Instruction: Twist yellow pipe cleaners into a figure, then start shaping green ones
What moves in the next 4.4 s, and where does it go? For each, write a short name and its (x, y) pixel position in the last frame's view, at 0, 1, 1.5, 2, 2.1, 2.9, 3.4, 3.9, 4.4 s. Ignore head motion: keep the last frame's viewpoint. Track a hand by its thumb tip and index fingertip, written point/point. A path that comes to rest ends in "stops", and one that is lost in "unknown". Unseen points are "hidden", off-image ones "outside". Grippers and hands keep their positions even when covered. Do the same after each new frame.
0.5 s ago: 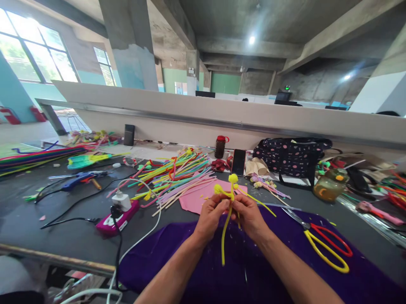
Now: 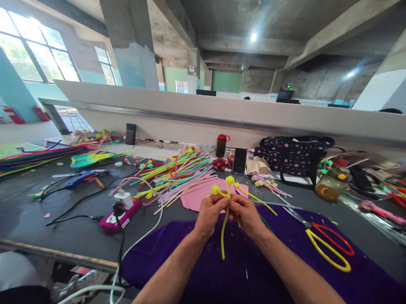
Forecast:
left hand: (231, 199)/(234, 203) (227, 199)/(228, 199) (233, 206)/(234, 206) (233, 205)/(231, 199) (233, 204)/(230, 201) (233, 207)/(230, 211) (231, 207)/(229, 211) (232, 209)/(230, 212) (227, 196)/(224, 199)
right hand: (229, 203)/(231, 207) (228, 205)/(227, 209) (231, 202)/(231, 200) (234, 200)/(236, 203) (234, 200)/(235, 202) (233, 201)/(235, 204) (232, 199)/(232, 203) (230, 201)/(231, 203) (254, 187)/(253, 189)

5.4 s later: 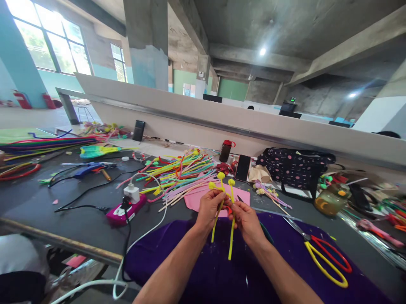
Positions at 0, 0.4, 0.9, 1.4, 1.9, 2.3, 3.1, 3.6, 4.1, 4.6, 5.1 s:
yellow pipe cleaner figure with ball tips: (219, 199) (223, 200) (224, 201) (225, 202) (228, 207) (231, 208) (233, 213) stops
single yellow pipe cleaner with ball tip: (233, 216) (231, 218) (230, 221) (231, 222) (231, 214) (233, 215) (235, 221) (236, 224) (236, 222) stops
left hand: (227, 194)/(225, 196) (230, 197)/(228, 200) (232, 198)/(230, 200) (232, 200)/(230, 200) (238, 202)/(234, 202) (242, 205)/(238, 205) (239, 205)/(237, 206) (239, 205)/(238, 205) (241, 209)/(239, 209) (240, 205)/(238, 206) (238, 204)/(237, 206)
right hand: (233, 204)/(230, 207) (230, 206)/(228, 213) (227, 207)/(227, 216) (225, 208)/(227, 218) (240, 203)/(235, 199) (239, 204)/(237, 204) (241, 203)/(240, 206) (241, 204)/(240, 208) stops

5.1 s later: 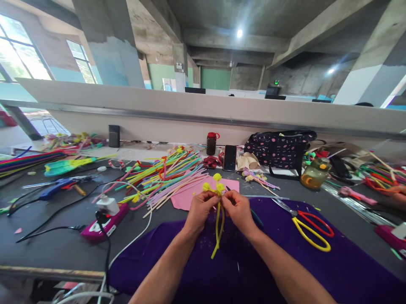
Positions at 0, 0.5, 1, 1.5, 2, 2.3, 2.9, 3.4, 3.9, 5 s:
yellow pipe cleaner figure with ball tips: (218, 208) (216, 205) (216, 204) (217, 205) (201, 199) (207, 200) (217, 205) (216, 208) (218, 209) (218, 202)
single yellow pipe cleaner with ball tip: (222, 216) (220, 214) (220, 222) (225, 226) (265, 222) (243, 205) (230, 208) (230, 210) (233, 210) (228, 209)
left hand: (221, 198)/(221, 200) (219, 196)/(220, 198) (217, 197)/(217, 199) (218, 197)/(218, 203) (202, 186)/(203, 191) (210, 192)/(210, 196) (220, 198)/(222, 201) (221, 197)/(220, 200) (222, 201)/(221, 201) (223, 203)/(222, 198)
right hand: (223, 198)/(223, 203) (221, 199)/(221, 204) (221, 200)/(223, 206) (220, 204)/(224, 209) (253, 194)/(255, 200) (242, 186)/(244, 189) (223, 197)/(224, 198) (221, 199)/(222, 200) (222, 202)/(225, 206) (222, 198)/(223, 201)

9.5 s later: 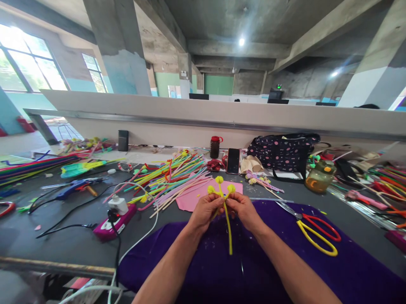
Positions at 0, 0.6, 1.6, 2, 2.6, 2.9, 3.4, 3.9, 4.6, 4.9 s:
right hand: (227, 201)/(226, 204) (228, 204)/(224, 206) (229, 203)/(226, 204) (230, 207)/(227, 208) (224, 210)/(224, 201) (228, 203)/(225, 200) (228, 208)/(228, 210) (226, 203)/(226, 208) stops

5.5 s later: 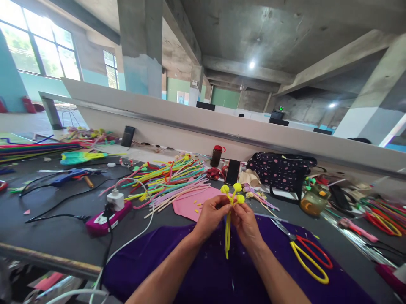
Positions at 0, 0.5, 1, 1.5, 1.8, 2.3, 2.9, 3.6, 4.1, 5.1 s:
yellow pipe cleaner figure with ball tips: (230, 210) (228, 211) (228, 213) (227, 213) (229, 216) (227, 217) (228, 216) (229, 218) (230, 220) (231, 214)
single yellow pipe cleaner with ball tip: (230, 217) (229, 219) (230, 222) (230, 222) (232, 224) (229, 224) (229, 223) (229, 224) (231, 227) (234, 226)
left hand: (234, 207)/(236, 204) (230, 206)/(230, 205) (230, 208)/(229, 207) (226, 205)/(227, 207) (227, 206)/(229, 209) (227, 208)/(224, 214) (230, 210)/(228, 212) (228, 211)/(230, 209) (229, 210)/(232, 209) (229, 207)/(232, 206)
right hand: (234, 205)/(233, 201) (231, 206)/(230, 207) (233, 207)/(231, 207) (225, 213)/(221, 211) (227, 213)/(224, 216) (224, 215)/(222, 217) (231, 208)/(229, 208) (234, 205)/(232, 207) (231, 209)/(232, 206) (231, 213)/(232, 208)

